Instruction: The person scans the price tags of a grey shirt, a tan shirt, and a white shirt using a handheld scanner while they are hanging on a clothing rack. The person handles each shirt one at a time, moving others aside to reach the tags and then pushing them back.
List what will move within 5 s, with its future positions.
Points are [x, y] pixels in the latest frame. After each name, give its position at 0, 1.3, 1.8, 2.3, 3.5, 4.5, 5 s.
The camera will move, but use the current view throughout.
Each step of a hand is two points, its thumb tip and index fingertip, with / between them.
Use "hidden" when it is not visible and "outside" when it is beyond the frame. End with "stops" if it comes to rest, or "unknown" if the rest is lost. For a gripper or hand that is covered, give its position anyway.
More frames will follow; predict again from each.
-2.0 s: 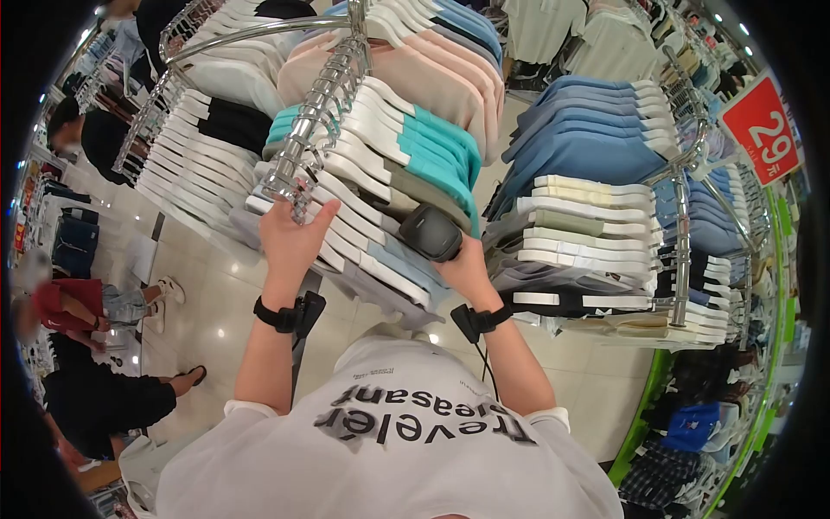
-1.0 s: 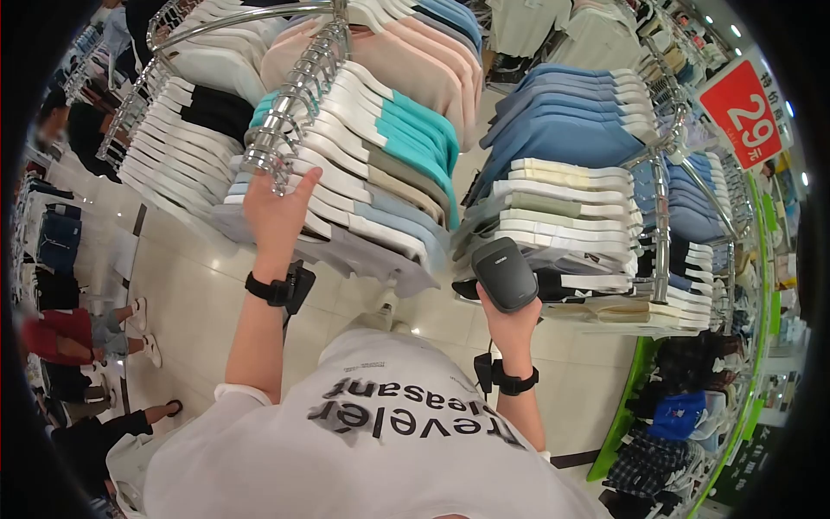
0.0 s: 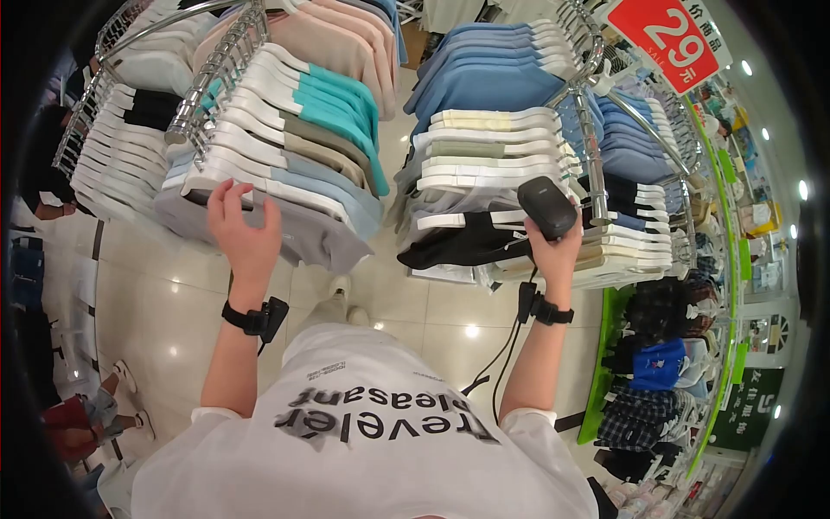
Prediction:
black handheld barcode scanner: [546, 208] [538, 193] [545, 196] [545, 184] [549, 185] [555, 199] [552, 194]
black T-shirt on hanger: [469, 243] [467, 227] [465, 222] [465, 215] [474, 217] [482, 238] [479, 226]
left hand: [264, 201]/[249, 187] [358, 209]/[354, 197] [370, 203]/[368, 192] [370, 173]/[370, 162] [403, 175]/[404, 164] [436, 164]/[447, 149] [438, 203]/[444, 202]
right hand: [528, 220]/[541, 207] [523, 209]/[545, 204] [522, 205]/[557, 189] [522, 193]/[539, 186] [524, 194]/[559, 174] [536, 215]/[555, 186] [529, 206]/[559, 177]

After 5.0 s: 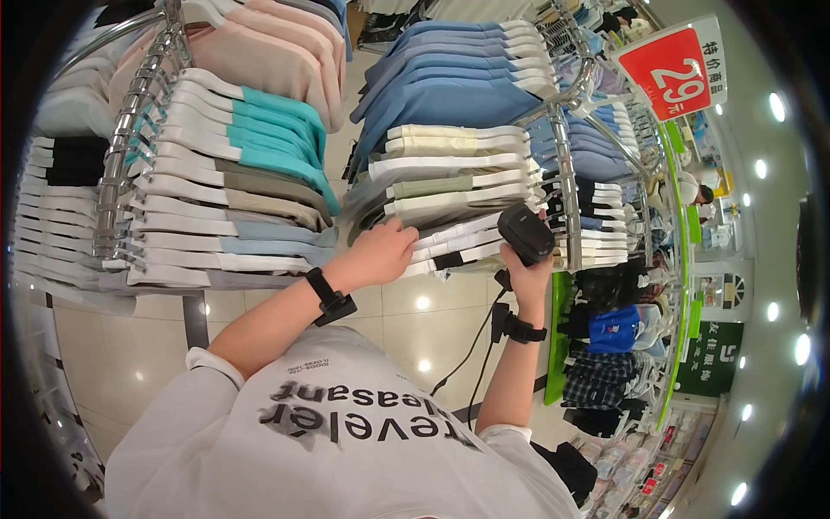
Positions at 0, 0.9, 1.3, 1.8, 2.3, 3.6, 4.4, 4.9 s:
black handheld barcode scanner: [525, 234] [518, 222] [521, 226] [520, 225] [519, 224] [520, 227] [519, 221] [490, 240]
black T-shirt on hanger: [447, 261] [450, 265] [453, 270] [451, 266] [449, 264] [450, 262] [437, 254] [411, 257]
white T-shirt on hanger: [447, 236] [443, 239] [442, 240] [446, 238] [443, 238] [440, 237] [437, 212] [437, 212]
left hand: [406, 249]/[411, 244] [400, 221]/[409, 210] [396, 184]/[404, 166] [403, 243]/[406, 219] [410, 225]/[408, 226] [403, 217]/[400, 190] [259, 264]/[253, 244] [187, 293]/[176, 296]
right hand: [502, 248]/[533, 214] [502, 243]/[536, 204] [506, 245]/[537, 204] [503, 244]/[536, 204] [501, 244]/[536, 204] [500, 245]/[534, 206] [495, 237]/[540, 204] [474, 250]/[536, 236]

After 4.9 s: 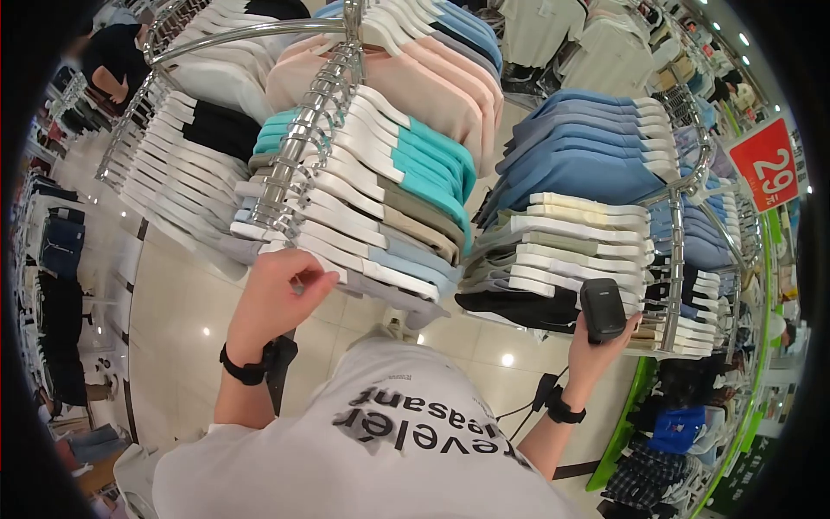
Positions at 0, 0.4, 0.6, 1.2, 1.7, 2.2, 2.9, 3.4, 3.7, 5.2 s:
black handheld barcode scanner: [602, 309] [560, 307] [530, 315] [501, 324] [438, 290] [457, 252] [472, 260] [440, 292] [455, 267] [457, 276]
tan T-shirt on white hanger: [410, 227] [410, 227] [410, 227] [410, 227] [410, 227] [410, 212] [410, 221] [405, 246] [406, 228] [402, 239]
light grey T-shirt on hanger: [363, 288] [352, 292] [352, 295] [366, 304] [361, 313] [352, 329] [351, 329] [355, 322] stops
light blue T-shirt on hanger: [399, 263] [399, 263] [399, 263] [399, 263] [392, 281] [387, 282] [391, 281] [385, 297] [381, 304] [385, 295]
blue T-shirt on hanger: [415, 252] [415, 252] [415, 252] [415, 252] [400, 253] hidden hidden [397, 270] [394, 269] [401, 280]
dark grey T-shirt on hanger: hidden hidden hidden hidden hidden hidden hidden hidden [360, 241] [396, 259]
black T-shirt on hanger: [532, 309] [509, 311] [495, 312] [552, 321] stops
left hand: [335, 282]/[322, 281] [313, 248]/[278, 229] [329, 238]/[292, 216] [334, 243]/[299, 213] [335, 254]/[300, 213] [322, 269]/[293, 214] [323, 265]/[292, 215] [331, 248]/[285, 217] stops
right hand: [586, 315]/[640, 313] [539, 319]/[591, 293] [513, 326]/[560, 297] [491, 337]/[505, 318] [424, 315]/[425, 297] [442, 276]/[438, 257] [449, 278]/[451, 266] [423, 315]/[425, 294] [435, 291]/[441, 271] [437, 296]/[439, 279]

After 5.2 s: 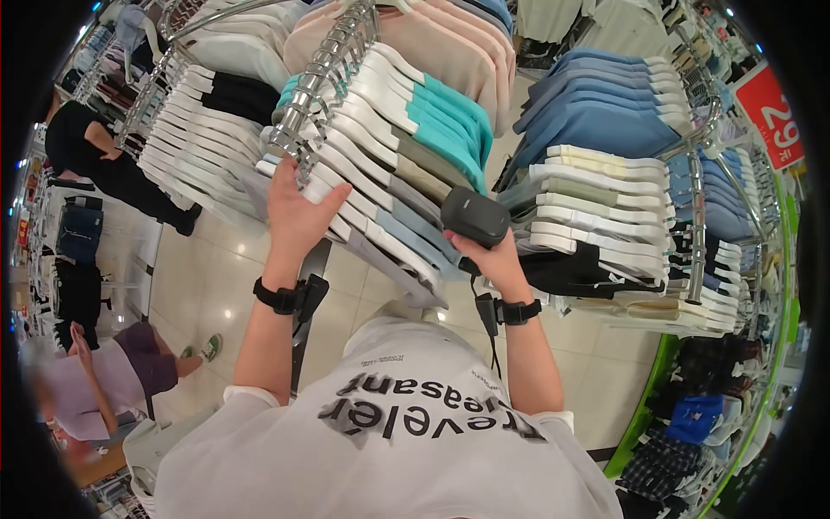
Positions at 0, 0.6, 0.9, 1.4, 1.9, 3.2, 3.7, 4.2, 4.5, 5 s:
black handheld barcode scanner: [475, 217] [443, 228] [459, 201] [470, 176] [473, 191] [396, 183] [394, 182] [469, 205] [552, 246] [648, 335]
tan T-shirt on white hanger: [419, 179] [419, 184] [418, 167] [425, 151] [423, 165] [392, 171] [402, 170] [407, 181] [439, 200] [511, 232]
light grey T-shirt on hanger: [371, 256] [364, 265] [361, 270] [355, 271] [362, 258] [364, 251] [364, 250] [368, 246] stops
light blue T-shirt on hanger: [402, 236] [389, 246] [388, 250] [388, 252] [391, 238] [385, 228] [382, 227] [390, 226] [401, 228] [424, 210]
blue T-shirt on hanger: [419, 224] [402, 233] [405, 242] [406, 244] [410, 233] [410, 227] [405, 225] [416, 222] [424, 222] [442, 195]
dark grey T-shirt on hanger: [412, 200] [394, 198] [402, 202] [403, 194] [410, 200] hidden hidden hidden hidden hidden
left hand: [343, 189]/[303, 160] [338, 181]/[304, 152] [335, 183]/[304, 155] [337, 189]/[302, 162] [343, 182]/[308, 155] [343, 180]/[309, 148] [346, 177]/[310, 146] [347, 175]/[312, 148] [346, 192]/[313, 144] [359, 209]/[315, 145]
right hand: [455, 238]/[457, 220] [428, 253]/[430, 230] [444, 227]/[446, 210] [456, 200]/[459, 185] [455, 211]/[458, 198] [397, 215]/[396, 179] [392, 206]/[397, 177] [456, 232]/[462, 198] [522, 273]/[540, 233] [610, 345]/[633, 315]

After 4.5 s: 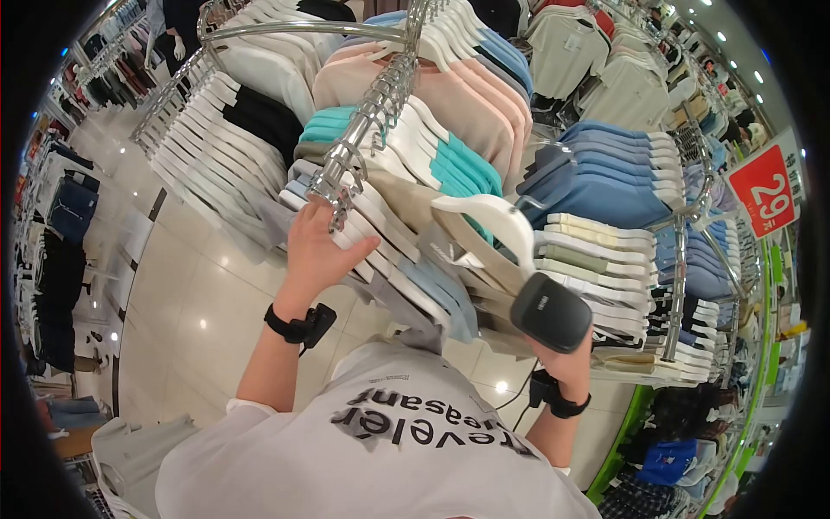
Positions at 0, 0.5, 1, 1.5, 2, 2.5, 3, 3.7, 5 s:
black handheld barcode scanner: [551, 313] [626, 388] [663, 455] [677, 518] [688, 434] [642, 384] [568, 362] [598, 355] [584, 377]
tan T-shirt on white hanger: [460, 266] [515, 294] [556, 314] [592, 374] [515, 389] [480, 411] [461, 352] [463, 356] [438, 360]
light grey T-shirt on hanger: [384, 293] [384, 293] [382, 281] [383, 295] [289, 296] stops
light blue T-shirt on hanger: [425, 288] [450, 275] [450, 275] [450, 275] hidden hidden hidden hidden hidden
blue T-shirt on hanger: [445, 284] [465, 262] [465, 262] [465, 262] hidden hidden hidden hidden hidden
left hand: [371, 243]/[344, 190] [379, 260]/[346, 192] [384, 239]/[341, 179] [382, 241]/[335, 187] [368, 386]/[392, 319] [415, 332]/[360, 324] [370, 295]/[315, 299] [329, 262]/[281, 271] [273, 282]/[236, 302]
right hand: [523, 334]/[543, 301] [591, 396]/[614, 371] [633, 448]/[661, 429] [654, 510]/[676, 492] [645, 447]/[674, 410] [604, 408]/[624, 378] [534, 385]/[551, 344] [575, 379]/[585, 335] [564, 404]/[575, 347]

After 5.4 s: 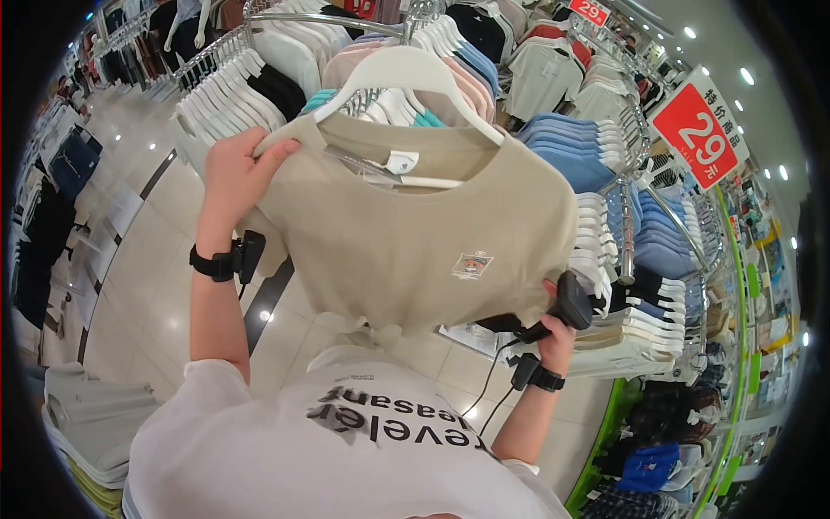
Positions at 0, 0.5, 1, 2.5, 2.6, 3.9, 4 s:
black handheld barcode scanner: [568, 304] [591, 307] [519, 260] [603, 232] [603, 234] [597, 232] [593, 230]
tan T-shirt on white hanger: [405, 240] [384, 259] [397, 272] [440, 228] [439, 230] [423, 233] [416, 233]
left hand: [294, 143]/[259, 161] [308, 190]/[278, 189] [347, 216]/[306, 211] [317, 252]/[321, 248] [317, 253]/[321, 249] [300, 281]/[289, 290] [297, 284]/[283, 292]
right hand: [543, 322]/[559, 280] [552, 308]/[584, 249] [505, 286]/[514, 241] [581, 254]/[587, 240] [580, 255]/[587, 241] [575, 250]/[581, 234] [571, 251]/[578, 233]

